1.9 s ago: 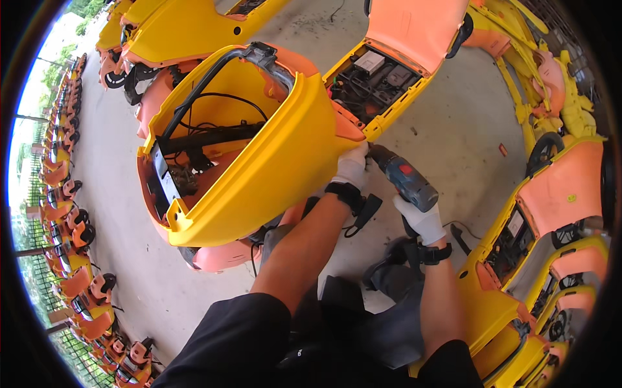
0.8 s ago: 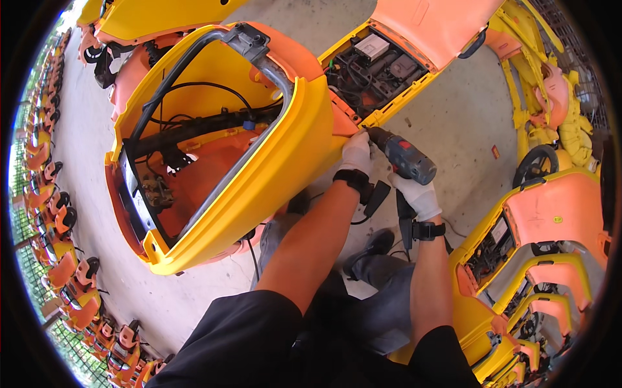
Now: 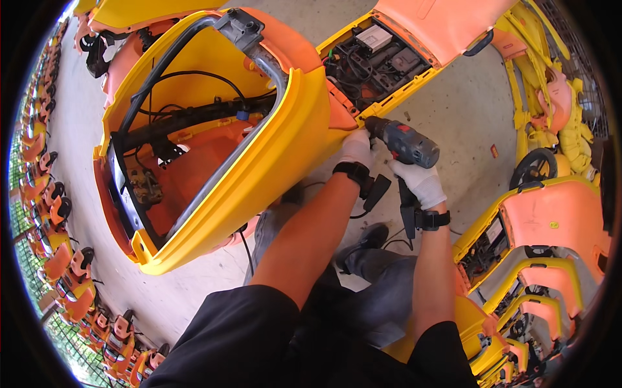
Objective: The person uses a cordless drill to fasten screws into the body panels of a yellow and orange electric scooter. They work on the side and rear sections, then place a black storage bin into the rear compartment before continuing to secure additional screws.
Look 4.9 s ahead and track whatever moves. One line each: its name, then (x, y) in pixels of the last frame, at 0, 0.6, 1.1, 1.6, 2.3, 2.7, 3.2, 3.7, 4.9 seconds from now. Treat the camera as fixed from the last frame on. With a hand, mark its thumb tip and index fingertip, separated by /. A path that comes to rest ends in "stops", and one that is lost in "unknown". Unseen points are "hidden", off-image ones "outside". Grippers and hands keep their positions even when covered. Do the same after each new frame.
blue cordless drill: (408, 144) (398, 109) (404, 103) (392, 112) (463, 132) (456, 165) (452, 170) stops
left hand: (371, 135)/(373, 136) (371, 129)/(373, 128) (374, 125)/(376, 128) (383, 142)/(376, 138) (381, 121)/(387, 115) (401, 120)/(403, 123) (393, 111)/(399, 111) (401, 111)/(403, 109) (406, 106)/(405, 117)
right hand: (392, 162)/(395, 156) (403, 135)/(405, 128) (408, 126)/(412, 122) (402, 112)/(394, 102) (440, 150)/(445, 134) (435, 181)/(435, 168) (429, 186)/(430, 171) (431, 194)/(434, 178) (430, 193)/(433, 177)

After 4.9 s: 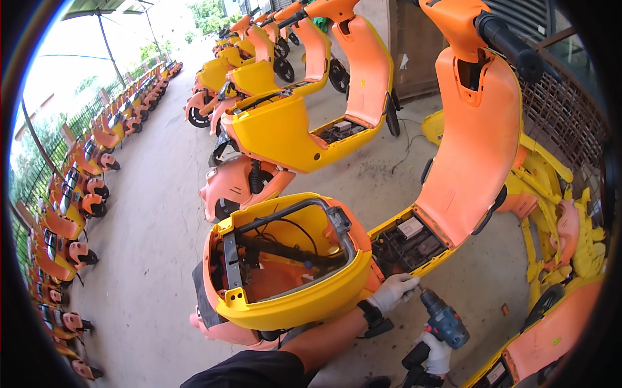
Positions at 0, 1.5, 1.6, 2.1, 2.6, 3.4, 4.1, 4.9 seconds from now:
blue cordless drill: (445, 321) (425, 315) (426, 310) (429, 296) (431, 274) (414, 252) (418, 256) (414, 270)
left hand: (418, 278)/(417, 285) (402, 290)/(403, 289) (401, 288)/(402, 287) (402, 285)/(403, 284) (403, 284)/(403, 283) (425, 317)/(432, 316) (427, 306)/(435, 306) (436, 309)/(445, 310)
right hand: (425, 335)/(430, 325) (413, 325)/(416, 319) (414, 321)/(417, 315) (420, 310)/(423, 303) (429, 290)/(433, 283) (425, 271)/(431, 270) (428, 272)/(431, 268) (423, 260)/(417, 258)

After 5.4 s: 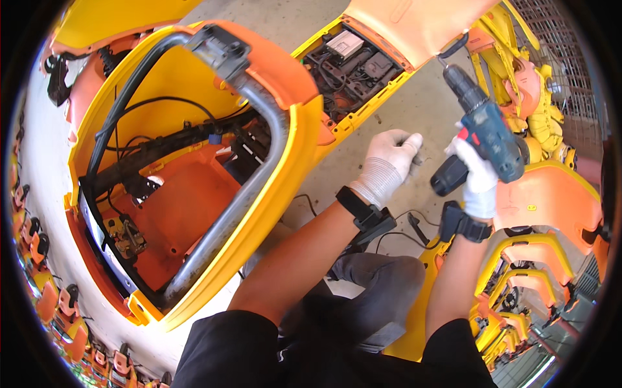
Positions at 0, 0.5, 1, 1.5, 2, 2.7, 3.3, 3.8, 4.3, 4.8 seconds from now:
blue cordless drill: (488, 133) (449, 187) (449, 196) (448, 198) (446, 198) stops
left hand: (419, 137)/(419, 150) (398, 131)/(397, 133) (388, 124)/(391, 124) (388, 127)/(391, 123) (396, 133)/(398, 128) (399, 132)/(400, 136) (399, 132)/(398, 135) (399, 132)/(399, 138) (398, 133)/(398, 141) (399, 134)/(398, 144)
right hand: (458, 142)/(466, 123) (424, 198)/(424, 183) (425, 210)/(427, 194) (423, 211)/(426, 196) (422, 212)/(425, 196) (424, 211)/(425, 195) (422, 212)/(424, 199) stops

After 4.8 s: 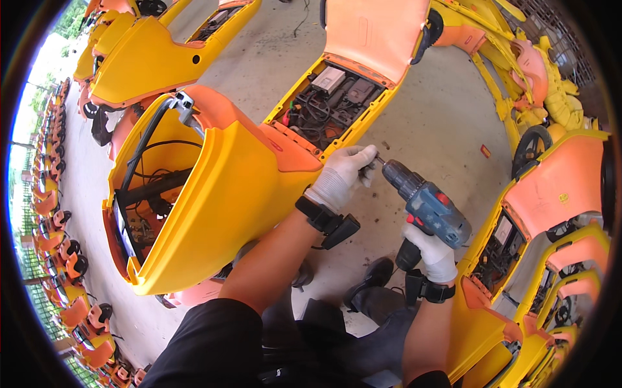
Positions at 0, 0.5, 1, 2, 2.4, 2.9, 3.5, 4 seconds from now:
blue cordless drill: (433, 209) (433, 210) (434, 210) (434, 209) (434, 207) (439, 205) (446, 202) (454, 130)
small metal screw: (377, 157) (378, 157) (378, 156) (375, 155) (376, 154) (378, 155) (388, 142) (409, 84)

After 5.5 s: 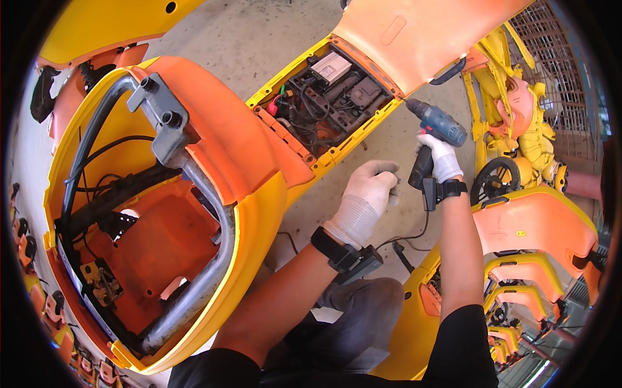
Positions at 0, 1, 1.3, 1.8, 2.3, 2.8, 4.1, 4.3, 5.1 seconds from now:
blue cordless drill: (440, 124) (412, 63) (410, 62) (420, 69) (420, 71) (415, 78) (439, 215) (438, 237) (437, 260)
left hand: (392, 176)/(395, 170) (398, 170)/(403, 162) (396, 168)/(401, 161) (392, 166)/(395, 159) (388, 165)/(392, 158) (384, 169)/(391, 157) (408, 180)/(411, 190) (407, 189)/(408, 194) (409, 205)/(408, 211)
right hand: (421, 135)/(421, 134) (430, 91)/(434, 88) (429, 88)/(433, 86) (438, 99)/(441, 96) (440, 99)/(443, 95) (436, 88)/(430, 83) (418, 217)/(415, 215) (415, 237)/(415, 233) (417, 264)/(417, 261)

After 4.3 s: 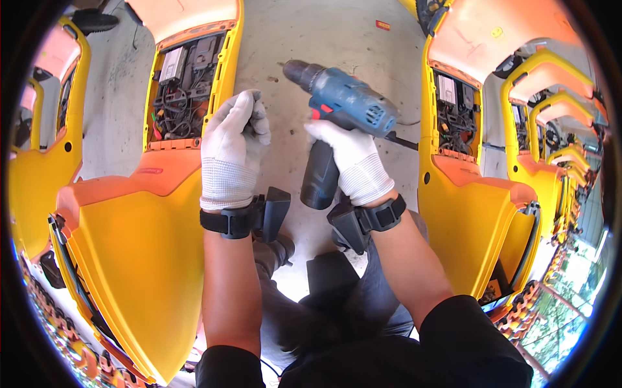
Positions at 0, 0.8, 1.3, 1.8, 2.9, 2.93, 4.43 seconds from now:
blue cordless drill: (348, 99) (375, 125) (385, 128) (388, 124) (380, 118) (380, 118) (416, 118)
left hand: (241, 94)/(256, 94) (271, 100)/(282, 106) (274, 104)/(288, 112) (288, 121)/(296, 112) (270, 110)/(278, 112) (271, 110)/(279, 112) (297, 119)/(302, 127)
right hand: (312, 123)/(317, 118) (341, 150)/(344, 145) (353, 152)/(353, 145) (358, 148)/(359, 141) (349, 142)/(350, 136) (349, 142)/(350, 136) (391, 121)/(385, 123)

